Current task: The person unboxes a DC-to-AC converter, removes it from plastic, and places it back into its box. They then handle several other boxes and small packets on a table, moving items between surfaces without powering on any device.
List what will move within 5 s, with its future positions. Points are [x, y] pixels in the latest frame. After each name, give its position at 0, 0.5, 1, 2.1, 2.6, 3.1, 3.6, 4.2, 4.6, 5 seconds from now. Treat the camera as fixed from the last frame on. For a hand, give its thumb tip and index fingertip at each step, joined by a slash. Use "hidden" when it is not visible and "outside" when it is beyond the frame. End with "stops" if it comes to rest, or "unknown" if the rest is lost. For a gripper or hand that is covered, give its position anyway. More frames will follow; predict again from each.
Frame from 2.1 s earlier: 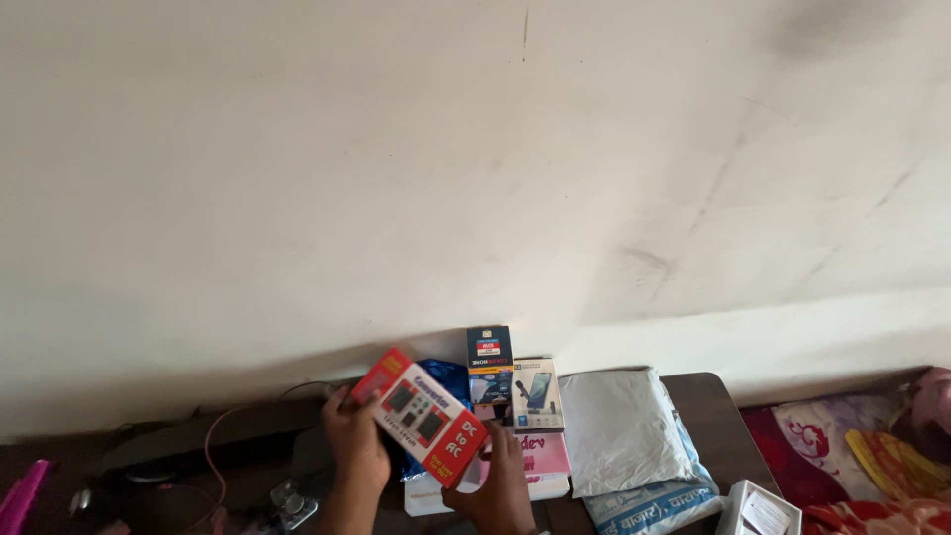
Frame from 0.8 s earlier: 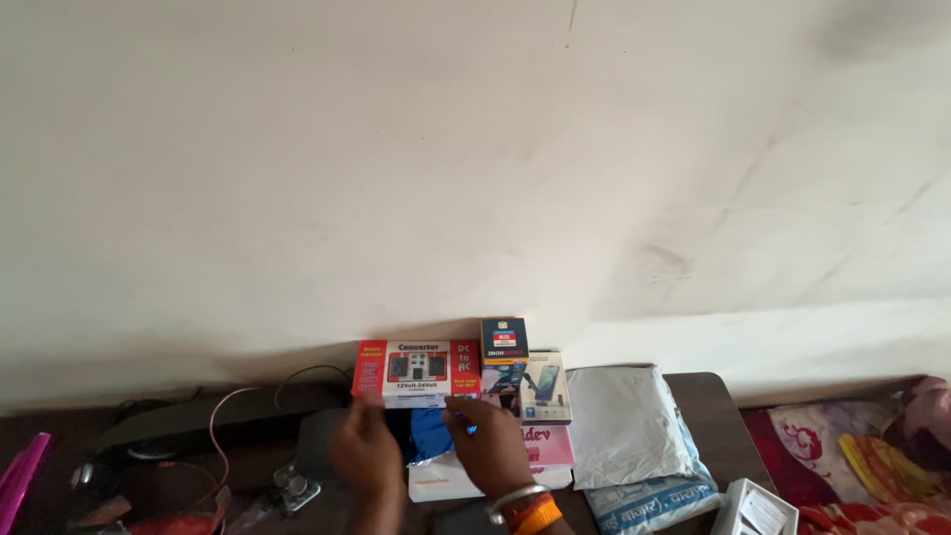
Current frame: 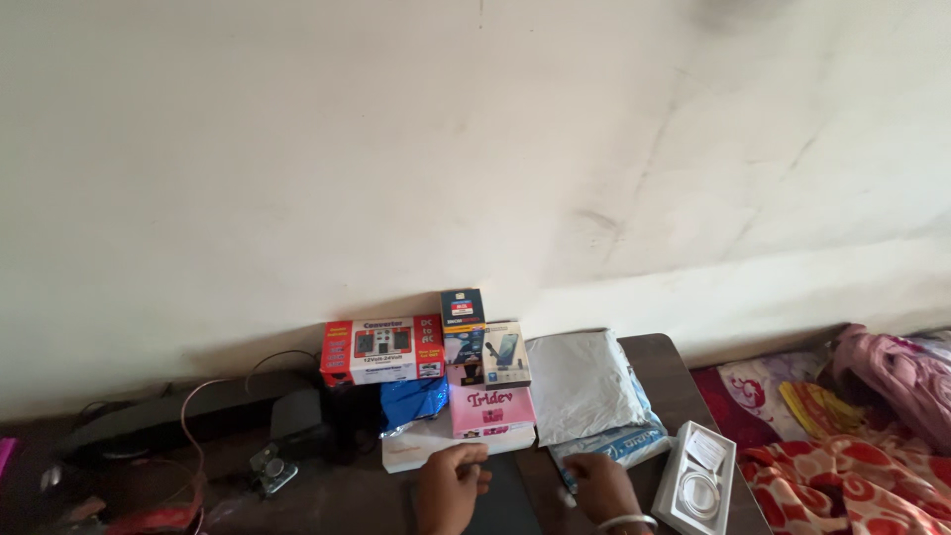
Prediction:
white phone box tray with cable: [697, 479] [697, 479] [697, 479] [663, 465] [675, 451] [600, 409] [584, 394] [602, 382] [578, 382] [564, 382]
white Google Pixel box lid: hidden hidden hidden hidden [854, 493] [854, 493] [703, 484] [706, 505] [778, 504] outside
small scrap of clear tape: [566, 498] [519, 503] [519, 503] hidden hidden hidden hidden hidden hidden hidden
left hand: [474, 464]/[484, 450] [473, 402]/[477, 405] [485, 375]/[485, 371] [616, 402]/[598, 397] [619, 399]/[607, 403] [576, 393]/[590, 402] [562, 378]/[568, 384] [572, 370]/[603, 369] [536, 368]/[576, 359] [519, 369]/[564, 358]
right hand: [570, 471]/[564, 462] [557, 433]/[556, 429] [570, 401]/[565, 398] [630, 479]/[696, 485] [634, 478]/[714, 468] [590, 456]/[648, 405] [674, 479]/[648, 427] [678, 516]/[671, 452] [674, 487]/[702, 447] [724, 377]/[663, 386]

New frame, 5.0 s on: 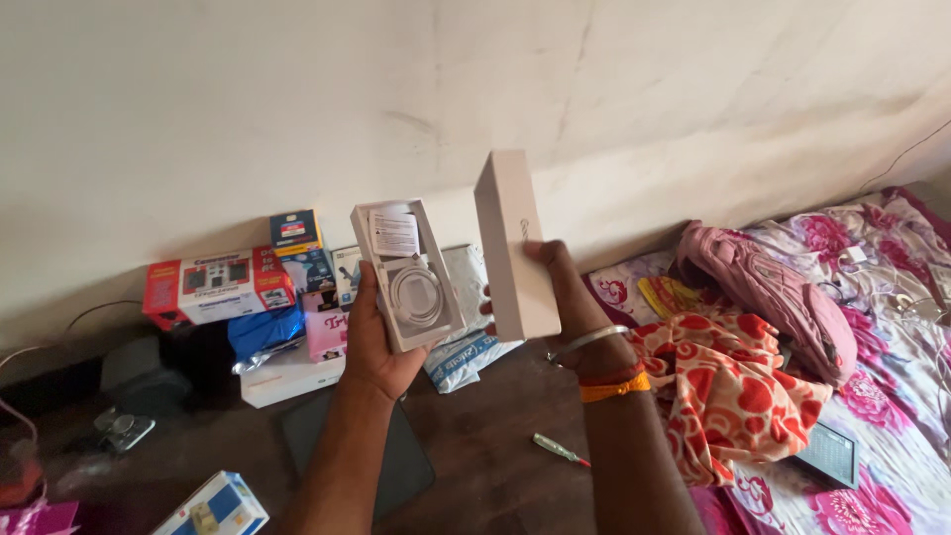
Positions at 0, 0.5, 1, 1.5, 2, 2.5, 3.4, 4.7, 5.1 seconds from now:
white phone box tray with cable: [407, 273] [384, 298] [315, 315] hidden hidden hidden hidden hidden hidden
white Google Pixel box lid: [516, 245] [377, 321] [279, 412] [293, 419] [289, 421] [316, 408] [325, 420] [555, 336] [498, 304]
left hand: [361, 266]/[410, 253] [363, 282]/[409, 265] [338, 307]/[388, 284] [315, 310]/[386, 273] [320, 322]/[387, 283] [332, 322]/[400, 293] [314, 291]/[328, 287] [410, 277]/[422, 283] [328, 280]/[355, 285]
right hand: [539, 244]/[499, 265] [437, 270]/[445, 285] [371, 313]/[430, 299] [366, 319]/[430, 300] [373, 330]/[434, 308] [376, 341]/[431, 313] [374, 354]/[418, 337] [583, 328]/[580, 355] [531, 298]/[526, 326]

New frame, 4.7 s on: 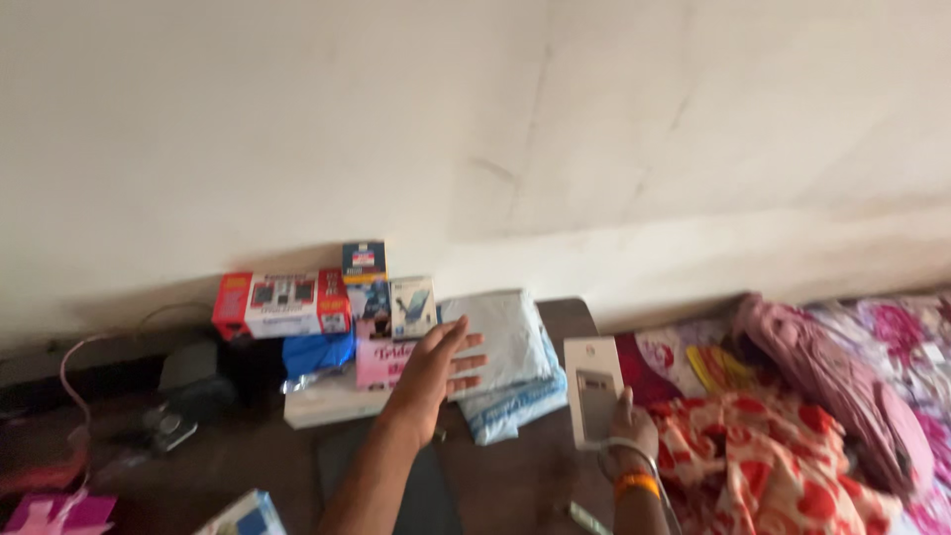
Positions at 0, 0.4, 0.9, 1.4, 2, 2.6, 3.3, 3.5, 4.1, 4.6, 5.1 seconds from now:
white Google Pixel box lid: [596, 391] [540, 355] [468, 347] [464, 345] [494, 363] stops
blue and white STAR box: [242, 517] [242, 517] [242, 517] [242, 517] [242, 517] [242, 517] outside [258, 518] [191, 504] outside outside
left hand: [463, 320]/[471, 325] [381, 314]/[404, 320] [380, 337]/[412, 342] [382, 348]/[413, 351] [280, 367]/[334, 350] [196, 506]/[215, 498] [272, 505]/[294, 516] [253, 468]/[286, 486] [182, 399]/[235, 384] [224, 416]/[263, 377] [256, 435]/[291, 406]
right hand: [625, 386]/[619, 413] [573, 348]/[564, 376] [481, 351]/[481, 366] [478, 347]/[485, 357] [407, 361]/[400, 372] [367, 499]/[352, 475] [326, 471]/[335, 469] [318, 445]/[328, 437] [323, 352]/[326, 372] [427, 329]/[360, 376] [468, 336]/[394, 372]

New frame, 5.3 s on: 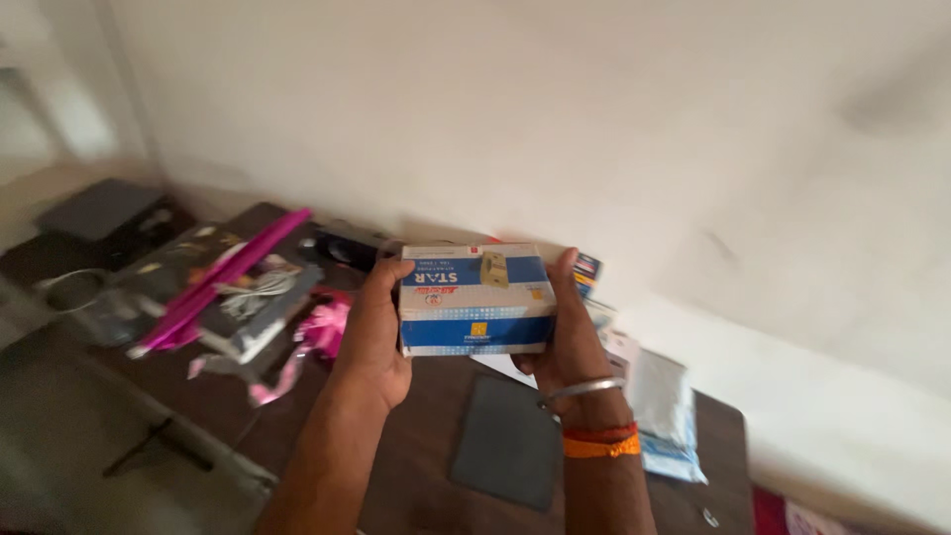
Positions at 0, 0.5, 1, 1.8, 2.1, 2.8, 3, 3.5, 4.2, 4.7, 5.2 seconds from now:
blue and white STAR box: [475, 299] outside hidden hidden hidden hidden hidden outside outside hidden hidden
left hand: [403, 262]/[427, 260] outside unknown
right hand: [575, 252]/[501, 264] [48, 371]/outside unknown

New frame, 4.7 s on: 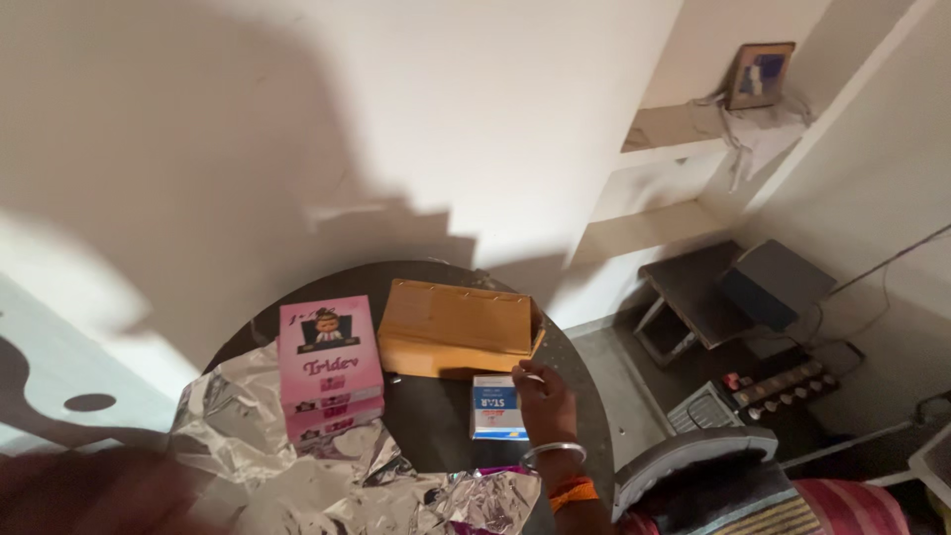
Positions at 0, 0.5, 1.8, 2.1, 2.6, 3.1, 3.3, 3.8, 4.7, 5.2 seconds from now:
pink Tridev box lid: [330, 352] [330, 352] [351, 353] [357, 349] [356, 358] [419, 449] [434, 474] [423, 483] [476, 433] [411, 446]
left hand: [303, 341]/[320, 341] [256, 310]/[278, 310] [317, 331]/[312, 345] [333, 363]/[319, 377] [325, 393]/[319, 388] [390, 478]/[370, 476] [405, 501]/[396, 504] [404, 514]/[383, 522] [404, 474]/[414, 464] [389, 471]/[379, 457]
right hand: [517, 374]/[521, 366] [478, 369]/[479, 364] [396, 366]/[402, 363] [395, 361]/[406, 367] [408, 385]/[404, 370] [467, 487]/[472, 459] [477, 511]/[480, 483] [476, 510]/[480, 483] [532, 456]/[515, 462] [469, 451]/[464, 450]

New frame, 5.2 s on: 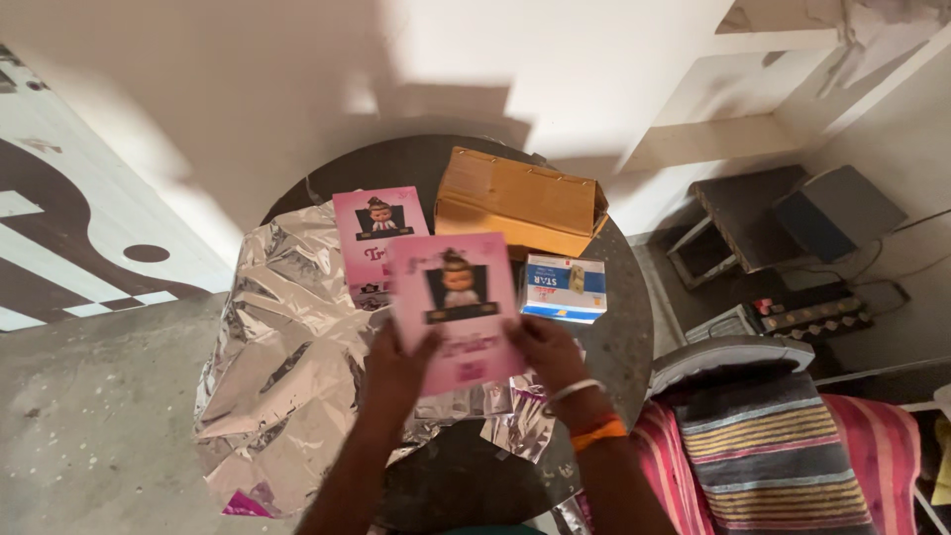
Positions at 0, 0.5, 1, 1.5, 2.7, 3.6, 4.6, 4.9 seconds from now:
pink Tridev box lid: [458, 311] [323, 330] [328, 360] stops
Tridev box bottom tray: [468, 401] [447, 349] [455, 348] [451, 348] [462, 353] stops
bunch of small white packets: [457, 356] [457, 356] [457, 356] [457, 356] [474, 334] [475, 344] [438, 339] [440, 340]
left hand: [437, 330]/[424, 320] [280, 342]/[296, 343] [290, 370]/[265, 359] [374, 335]/[344, 316] [452, 317]/[445, 310] [475, 327]/[465, 321] [418, 307]/[408, 296] [428, 318]/[414, 296]
right hand: [510, 325]/[501, 328] [511, 361]/[489, 341] [494, 381]/[485, 356] [480, 363]/[485, 349] [504, 338]/[501, 327] [496, 358]/[492, 349] [476, 391]/[488, 350] [479, 359]/[495, 335]

